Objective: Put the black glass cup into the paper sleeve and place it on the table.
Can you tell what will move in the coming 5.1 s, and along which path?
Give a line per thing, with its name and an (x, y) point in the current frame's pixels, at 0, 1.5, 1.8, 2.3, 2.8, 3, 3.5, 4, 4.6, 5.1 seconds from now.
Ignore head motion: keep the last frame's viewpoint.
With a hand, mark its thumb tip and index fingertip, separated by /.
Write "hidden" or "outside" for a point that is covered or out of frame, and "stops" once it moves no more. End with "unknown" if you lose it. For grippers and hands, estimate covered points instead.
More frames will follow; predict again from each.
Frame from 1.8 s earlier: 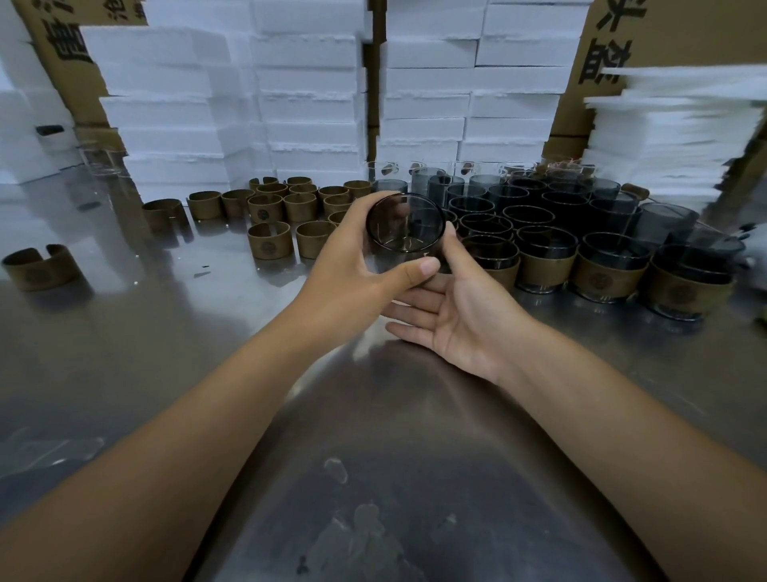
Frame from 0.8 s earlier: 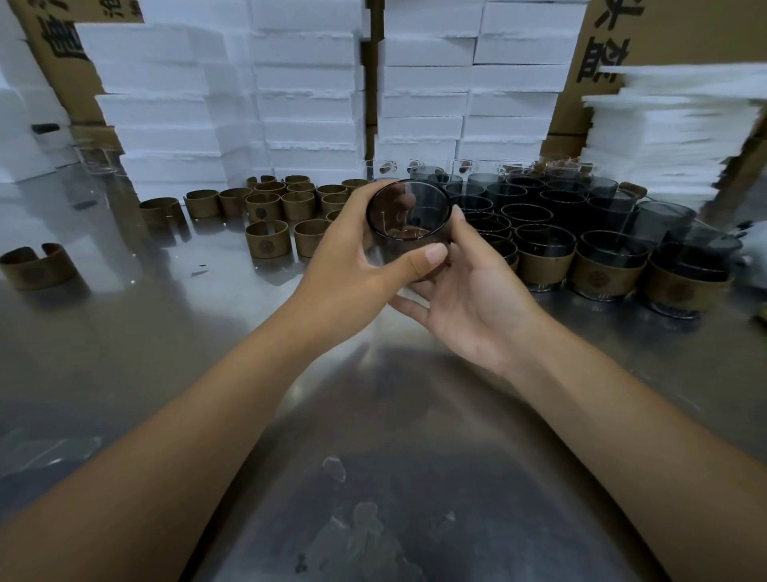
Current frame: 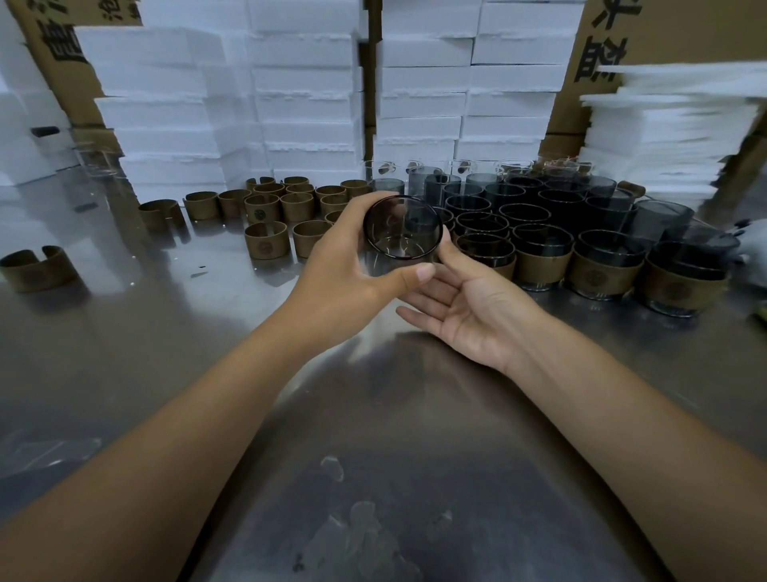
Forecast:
left hand: (428, 269)/(403, 201) (402, 232)/(414, 240) (391, 219)/(413, 231) (386, 215)/(402, 235) (399, 222)/(422, 241) (383, 212)/(415, 229) (391, 207)/(412, 229) (398, 221)/(417, 228) (387, 217)/(409, 232) (396, 230)/(412, 242)
right hand: (432, 226)/(404, 255) (421, 220)/(395, 247) (436, 211)/(404, 234) (428, 215)/(400, 234) (417, 224)/(392, 237) (432, 216)/(403, 234) (431, 207)/(394, 229) (412, 217)/(390, 231) (420, 215)/(403, 224) (401, 232)/(391, 242)

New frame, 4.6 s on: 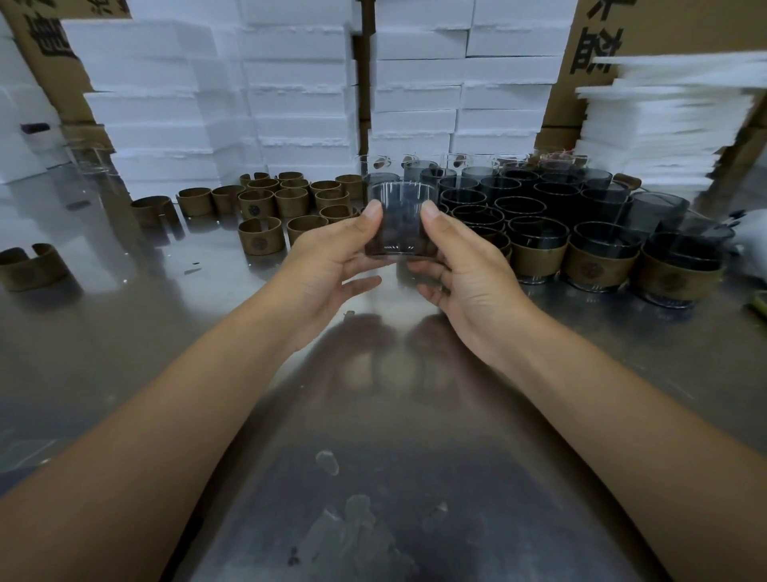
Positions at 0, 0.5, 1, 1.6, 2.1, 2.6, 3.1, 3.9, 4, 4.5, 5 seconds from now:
smoky black glass cup: (401, 220) (400, 237) (391, 217) (391, 255) (406, 229) (400, 221) (405, 226) (397, 230) (396, 230) (402, 249) (394, 260)
brown paper sleeve: (304, 227) (304, 227) (304, 227) (304, 227) (304, 227) (304, 227) (309, 222) (311, 193) (342, 189) (377, 198) (377, 210)
left hand: (381, 210)/(404, 226) (390, 223)/(406, 236) (369, 200)/(407, 222) (390, 201)/(397, 205) (392, 219)/(377, 203) (366, 196)/(378, 209) (342, 257)/(326, 218) (310, 202)/(312, 211) (329, 199)/(335, 205) (385, 219)/(391, 208) (400, 238)/(370, 171)
right hand: (414, 208)/(397, 217) (395, 224)/(385, 235) (422, 212)/(397, 221) (413, 224)/(382, 244) (439, 204)/(394, 252) (391, 231)/(388, 246) (399, 233)/(394, 252) (396, 232)/(386, 255) (399, 229)/(390, 255) (412, 222)/(391, 247) (419, 216)/(386, 237)

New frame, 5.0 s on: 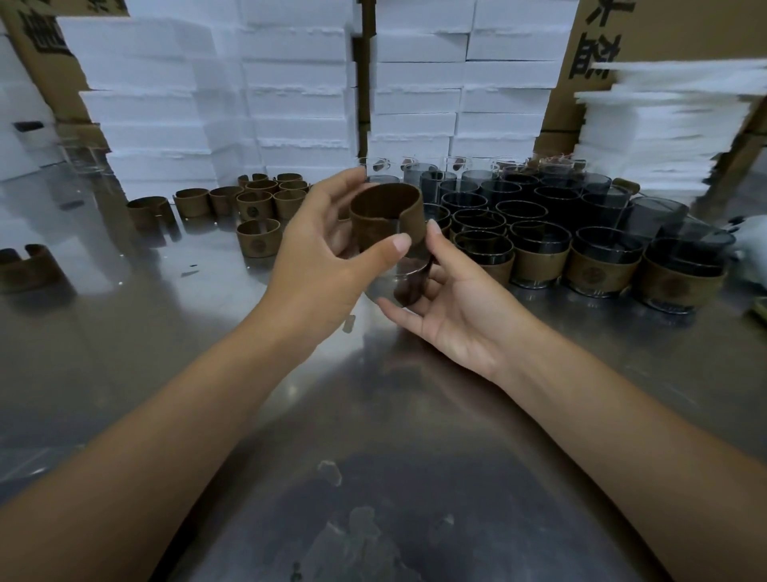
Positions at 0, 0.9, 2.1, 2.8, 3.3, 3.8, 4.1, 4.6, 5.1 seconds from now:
smoky black glass cup: (397, 264) (399, 260) (406, 252) (408, 248) (397, 236) (395, 234) (397, 234) (404, 252) (397, 216)
brown paper sleeve: (387, 216) (402, 228) (409, 222) (410, 222) (398, 217) (396, 228) (398, 231) (386, 242) (398, 212)
left hand: (404, 242)/(373, 174) (420, 265)/(399, 197) (400, 246)/(421, 224) (391, 227)/(414, 225) (398, 241)/(400, 235) (379, 244)/(378, 227) (377, 245)/(372, 229) (402, 276)/(390, 217) (373, 222)/(386, 220)
right hand: (422, 220)/(389, 241) (421, 219)/(385, 229) (407, 234)/(411, 228) (428, 231)/(408, 230) (442, 208)/(386, 236) (431, 212)/(390, 235) (429, 215)/(397, 240) (438, 214)/(379, 232) (401, 230)/(421, 184)

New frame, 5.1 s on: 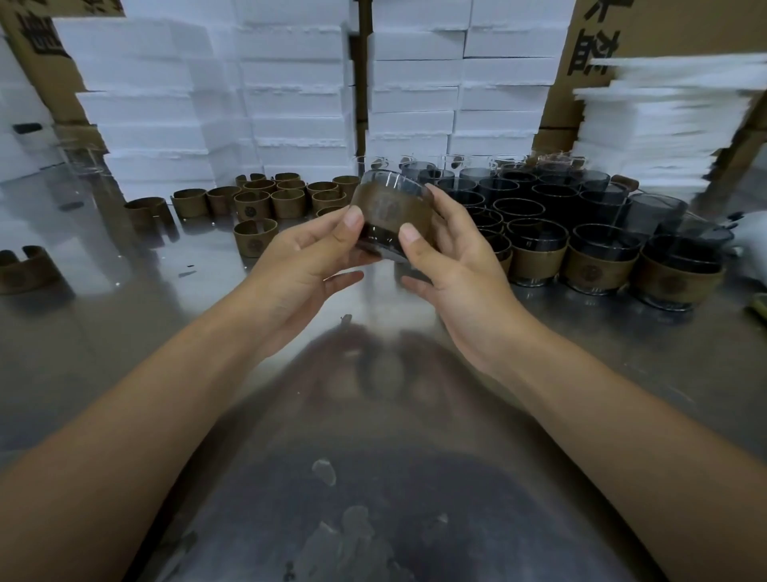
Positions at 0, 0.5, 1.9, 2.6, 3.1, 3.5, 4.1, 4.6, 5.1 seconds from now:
smoky black glass cup: (392, 215) (394, 241) (422, 250) (422, 250) (422, 250) (422, 250) hidden hidden hidden
brown paper sleeve: (392, 211) (393, 246) (422, 260) (422, 260) (422, 260) (422, 260) hidden hidden hidden
smoky black glass cup: (696, 232) (696, 232) (696, 232) (692, 227) (650, 197) (503, 152) (367, 236) (386, 249) (411, 249)
left hand: (367, 221)/(381, 219) (372, 248)/(393, 240) (362, 255)/(375, 245) (366, 261)/(380, 249) (368, 261)/(382, 248) (362, 236)/(377, 230) (383, 246)/(382, 226) (403, 270)/(387, 221) (404, 232)/(384, 179)
right hand: (396, 229)/(417, 183) (373, 258)/(410, 204) (483, 208)/(494, 182) (667, 205)/(677, 225) (650, 178)/(647, 185) (508, 135)/(493, 147) (372, 264)/(401, 200) (355, 286)/(390, 219) (372, 261)/(406, 234)

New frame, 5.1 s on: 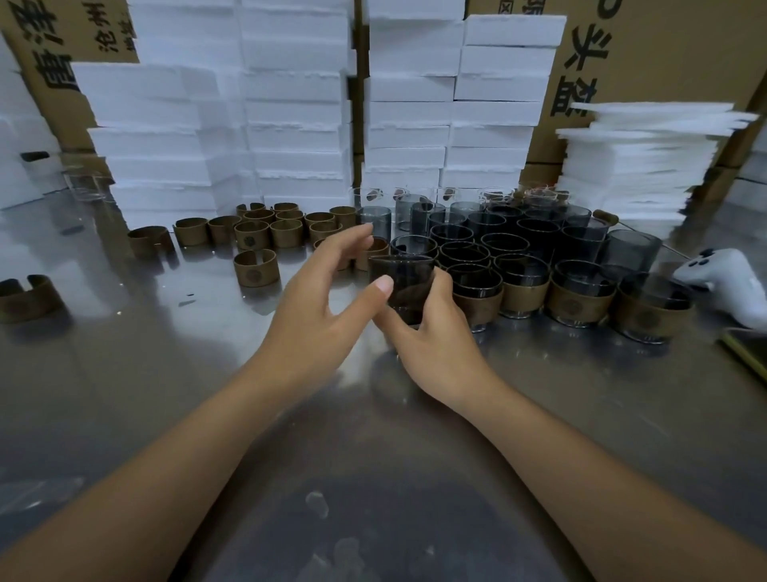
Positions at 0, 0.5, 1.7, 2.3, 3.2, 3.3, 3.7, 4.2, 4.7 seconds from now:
smoky black glass cup: (401, 288) (403, 286) (400, 302) (402, 292) (391, 301) (394, 301) (400, 295) (385, 297) (347, 272)
left hand: (395, 272)/(377, 222) (385, 277)/(389, 232) (394, 269)/(412, 249) (366, 258)/(376, 244) (374, 244)/(412, 246) (366, 243)/(402, 245) (360, 255)/(382, 248) (396, 290)/(388, 256) (378, 275)/(354, 230)
right hand: (366, 296)/(399, 270) (368, 291)/(397, 268) (356, 310)/(383, 274) (369, 294)/(394, 267) (362, 306)/(384, 280) (366, 302)/(390, 280) (373, 297)/(394, 275) (361, 310)/(381, 268) (390, 291)/(391, 254)

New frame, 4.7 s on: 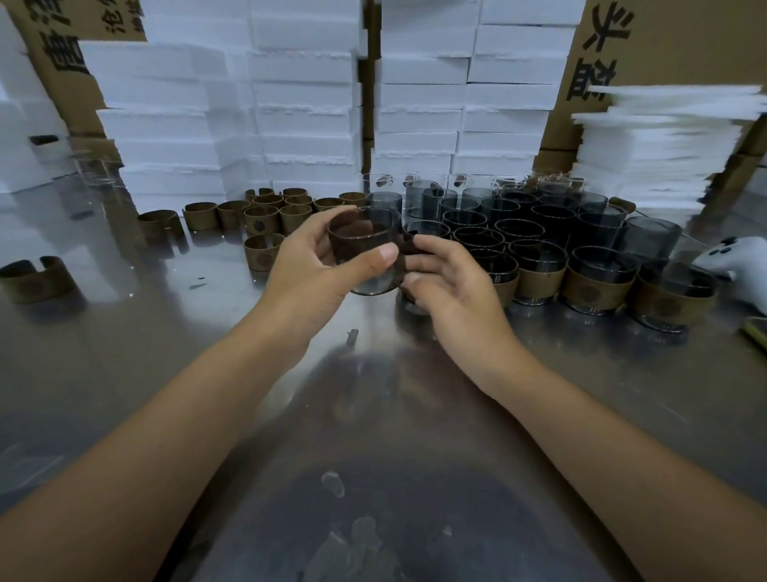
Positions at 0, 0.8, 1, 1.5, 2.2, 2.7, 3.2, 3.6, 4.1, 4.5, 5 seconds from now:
smoky black glass cup: (367, 250) (397, 255) (393, 255) (397, 265) (395, 262) (395, 272) (396, 261) (393, 262) (393, 263) (389, 263) (395, 257)
left hand: (395, 257)/(369, 212) (419, 283)/(395, 219) (415, 285)/(392, 219) (420, 298)/(399, 227) (416, 286)/(398, 222) (413, 302)/(401, 236) (421, 285)/(397, 224) (412, 283)/(397, 219) (418, 262)/(396, 230) (398, 235)/(414, 251) (395, 252)/(404, 248)
right hand: (404, 274)/(405, 237) (427, 246)/(371, 263) (428, 247)/(373, 280) (424, 259)/(397, 271) (429, 251)/(365, 280) (425, 265)/(401, 289) (426, 254)/(380, 265) (429, 250)/(376, 273) (425, 242)/(386, 263) (395, 238)/(375, 250) (396, 241)/(385, 247)

